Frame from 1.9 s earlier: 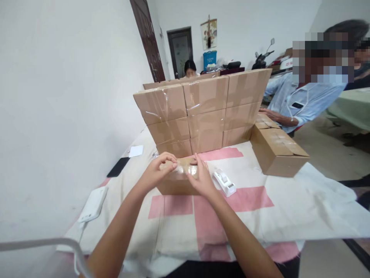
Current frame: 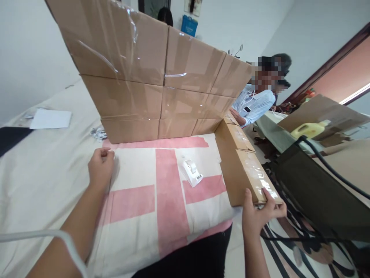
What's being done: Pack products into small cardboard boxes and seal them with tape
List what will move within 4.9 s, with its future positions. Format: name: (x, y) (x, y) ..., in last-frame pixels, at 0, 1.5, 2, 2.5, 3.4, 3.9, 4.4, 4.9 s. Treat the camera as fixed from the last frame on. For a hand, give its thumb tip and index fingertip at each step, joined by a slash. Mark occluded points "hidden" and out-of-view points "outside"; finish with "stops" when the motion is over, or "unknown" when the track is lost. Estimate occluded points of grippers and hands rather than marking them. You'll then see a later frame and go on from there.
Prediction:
small cardboard box: (250, 179) hidden (251, 165) stops
small cardboard box: hidden hidden (38, 40) (147, 151) (152, 168) (155, 156) (158, 146) (158, 156)
yellow snack box: hidden hidden outside (146, 177) (153, 112) (161, 157) (159, 155) (159, 155)
left hand: (113, 155)/(110, 151) (102, 129)/(109, 130) (90, 127)/(96, 129) outside (111, 172)/(100, 185) (109, 172)/(96, 181) (129, 175)/(129, 152) (131, 158)/(118, 137)

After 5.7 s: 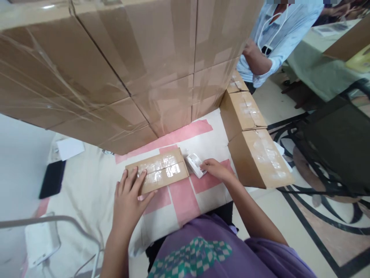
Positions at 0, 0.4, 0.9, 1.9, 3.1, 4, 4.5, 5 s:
small cardboard box: (158, 171) (157, 170) (157, 171) (157, 173) (157, 173) (157, 170) (171, 204) (294, 240)
left hand: (153, 188)/(145, 171) (153, 189)/(145, 172) (153, 189)/(145, 171) (178, 209)/(173, 193) (161, 187)/(167, 184) (161, 162)/(159, 152) (129, 163)/(129, 157) (159, 166)/(160, 163)
right hand: (200, 165)/(203, 171) (201, 168)/(205, 176) (203, 174)/(208, 182) (183, 210)/(183, 214) (172, 188)/(170, 176) (176, 181)/(171, 148) (198, 229)/(199, 198) (282, 250)/(317, 258)

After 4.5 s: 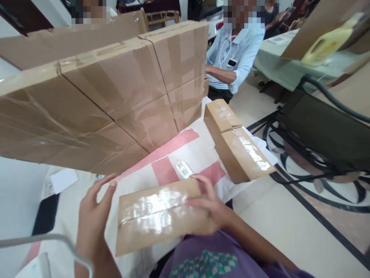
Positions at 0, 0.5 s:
small cardboard box: (164, 214) (285, 226)
left hand: (118, 181)/(119, 176) (152, 180)/(153, 178)
right hand: (192, 234)/(188, 202) (277, 240)/(309, 239)

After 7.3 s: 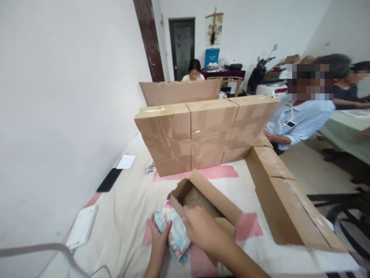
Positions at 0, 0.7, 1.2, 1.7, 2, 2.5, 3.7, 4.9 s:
small cardboard box: (205, 205) (201, 224) (200, 217) (192, 229) (173, 239) (171, 234) hidden (176, 210)
pack of wet wipes: (173, 230) (165, 241) (151, 221) (165, 223) (185, 244) (169, 237) hidden hidden
left hand: (166, 216)/(156, 209) (154, 264)/(164, 231) (154, 229)/(144, 216) (154, 231)/(143, 200) (180, 260)/(181, 229) (144, 234)/(145, 210) unknown
right hand: (184, 219)/(182, 219) (198, 265)/(207, 254) outside/(218, 267) (208, 253)/(201, 255) (207, 240)/(201, 246) (208, 264)/(194, 239) (220, 204)/(225, 214) (222, 219)/(231, 234)

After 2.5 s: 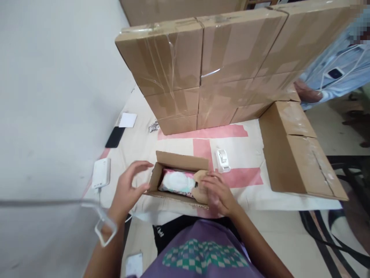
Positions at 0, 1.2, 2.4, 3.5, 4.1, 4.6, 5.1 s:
small cardboard box: (180, 180) hidden (184, 162) (184, 160) (185, 161) (229, 193) (350, 260)
right hand: (214, 202)/(202, 184) (227, 159)/(231, 167) (228, 170)/(235, 182) (199, 167)/(199, 145) (198, 176)/(208, 146) (245, 228)/(259, 199) outside

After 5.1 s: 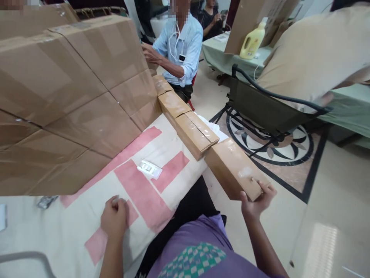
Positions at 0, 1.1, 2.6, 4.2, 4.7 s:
small cardboard box: (234, 170) (216, 163) (216, 155) stops
wall of taped-together cardboard boxes: (72, 112) (72, 112) (72, 112) (72, 112) (65, 126)
left hand: (120, 201)/(116, 198) (121, 201)/(121, 198) (123, 200)/(127, 197) (33, 199)/(28, 197) (26, 189)/(34, 187)
right hand: (238, 192)/(258, 186) (208, 183)/(230, 174) (141, 207)/(138, 209) (158, 97)/(156, 94) unknown

